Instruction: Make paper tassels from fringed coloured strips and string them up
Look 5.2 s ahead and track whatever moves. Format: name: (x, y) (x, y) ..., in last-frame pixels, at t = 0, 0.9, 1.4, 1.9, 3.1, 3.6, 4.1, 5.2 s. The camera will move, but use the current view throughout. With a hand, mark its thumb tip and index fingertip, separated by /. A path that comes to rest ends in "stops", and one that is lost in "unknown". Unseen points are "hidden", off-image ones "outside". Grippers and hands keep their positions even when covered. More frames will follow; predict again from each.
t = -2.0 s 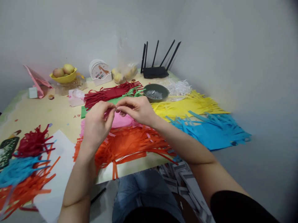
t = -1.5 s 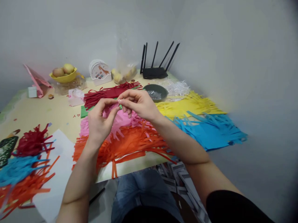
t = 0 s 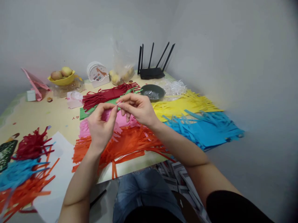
pink paper tassel: (113, 121) (112, 138) (101, 150) hidden (31, 145) stops
pink fringed paper sheet: hidden hidden hidden (110, 123) (114, 118) (90, 110) (24, 118) (120, 141)
left hand: (115, 107)/(115, 109) (113, 117)/(109, 116) (84, 133)/(82, 128) unknown
right hand: (116, 106)/(116, 105) (114, 114)/(113, 119) (104, 132)/(103, 126) (123, 120)/(120, 119) (118, 127)/(113, 123) (115, 111)/(114, 106) (113, 115)/(109, 113) (146, 132)/(135, 127)

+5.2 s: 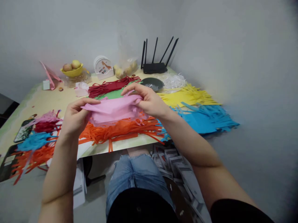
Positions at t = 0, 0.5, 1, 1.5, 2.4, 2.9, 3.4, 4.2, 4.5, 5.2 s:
pink fringed paper sheet: (112, 110) (114, 109) (113, 110) (113, 110) (112, 109) (113, 111) (105, 120) (116, 112) (115, 111) (118, 112)
left hand: (96, 107)/(97, 104) (93, 115)/(97, 116) (106, 118)/(102, 104) (99, 113)/(100, 109) (95, 114)/(96, 116) (95, 121)/(100, 123) (95, 127)/(104, 128) (110, 115)/(109, 119) (104, 114)/(104, 114) (108, 118)/(108, 115)
right hand: (130, 101)/(123, 98) (135, 101)/(128, 107) (124, 105)/(119, 99) (125, 108)/(125, 107) (131, 106)/(127, 108) (129, 105)/(132, 111) (130, 104)/(122, 100) (124, 112)/(126, 113) (127, 109)/(122, 109) (130, 110)/(126, 109)

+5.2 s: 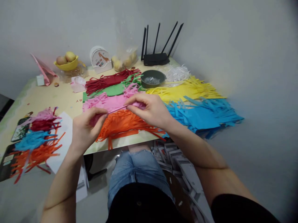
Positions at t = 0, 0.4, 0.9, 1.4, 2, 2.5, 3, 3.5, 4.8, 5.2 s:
pink fringed paper sheet: (116, 110) (114, 110) (116, 113) (114, 110) (114, 97) (108, 75) (102, 76) (97, 77) (91, 88) (93, 88)
left hand: (105, 116)/(106, 113) (103, 114)/(104, 110) (108, 120)/(109, 124) (111, 115)/(111, 115) (101, 100)/(103, 96) (94, 72)/(95, 73) unknown
right hand: (129, 107)/(124, 106) (127, 107)/(123, 107) (131, 112)/(124, 116) (125, 114)/(117, 113) (105, 100)/(102, 101) (110, 74)/(111, 76) (146, 79)/(149, 76) (133, 73)/(133, 73) (101, 82)/(104, 81) (101, 78)/(105, 80)

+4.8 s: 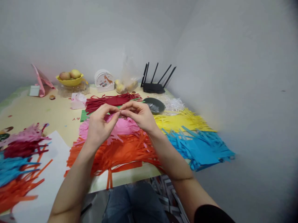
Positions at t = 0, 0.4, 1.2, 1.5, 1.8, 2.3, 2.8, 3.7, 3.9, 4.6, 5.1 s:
pink fringed paper sheet: (116, 126) (119, 125) (119, 125) (118, 125) (32, 119) (33, 133) stops
yellow fringed paper sheet: hidden hidden hidden hidden hidden (171, 119) (178, 115) (182, 114) (182, 115) (173, 104) (107, 92)
left hand: (118, 113)/(119, 115) (118, 110)/(117, 111) (123, 110)/(118, 110) (121, 115)/(116, 115) (39, 111)/(40, 116) (96, 113)/(96, 114) (189, 124)/(189, 122) (186, 122)/(183, 122) (184, 122)/(183, 122) (168, 98)/(168, 100) (93, 90)/(92, 89)
right hand: (120, 113)/(121, 111) (119, 108)/(120, 109) (126, 103)/(126, 106) (126, 105)/(125, 107) (131, 103)/(126, 99) (193, 116)/(188, 116) (193, 125)/(186, 121) (192, 123)/(189, 121) (192, 124)/(190, 121) (180, 119)/(180, 116) (185, 120)/(183, 121)

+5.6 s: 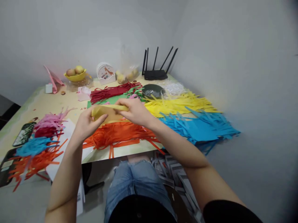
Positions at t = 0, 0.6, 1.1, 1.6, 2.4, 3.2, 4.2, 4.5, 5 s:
yellow fringed paper sheet: (109, 111) (117, 116) (116, 116) (118, 105) (113, 104) stops
left hand: (104, 115)/(102, 114) (95, 124)/(98, 123) (107, 118)/(103, 119) (115, 111)/(107, 113) (104, 106)/(104, 109) (106, 105)/(105, 105) (108, 106)/(106, 107) (107, 106)/(106, 106) (105, 108)/(107, 109)
right hand: (120, 110)/(116, 112) (141, 113)/(131, 116) (130, 117)/(128, 119) (125, 108)/(128, 107) (121, 101)/(122, 103) (121, 101)/(121, 102) (121, 102)/(123, 103) (121, 101)/(120, 102) (124, 103)/(120, 105)

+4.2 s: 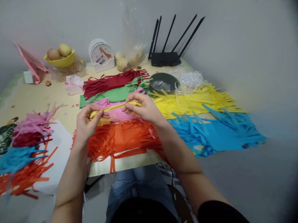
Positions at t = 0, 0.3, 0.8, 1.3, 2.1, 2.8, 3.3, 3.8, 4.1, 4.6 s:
yellow fringed paper sheet: (114, 107) (113, 107) (112, 112) (114, 126) (128, 129) (99, 113) (111, 118) (113, 121) (111, 122) (111, 124)
left hand: (104, 111)/(102, 112) (102, 112)/(101, 110) (100, 118)/(104, 118) (107, 129)/(108, 132) (107, 111)/(108, 106) (81, 95)/(80, 97) (106, 101)/(100, 101) (110, 103)/(105, 102) (110, 104)/(106, 103) (114, 106)/(110, 106)
right hand: (124, 106)/(125, 105) (125, 106)/(122, 105) (128, 110)/(123, 113) (129, 128)/(120, 133) (113, 118)/(110, 113) (151, 74)/(152, 74) (149, 83)/(152, 79) (138, 80)/(133, 80) (113, 100)/(116, 100) (113, 105)/(118, 105)

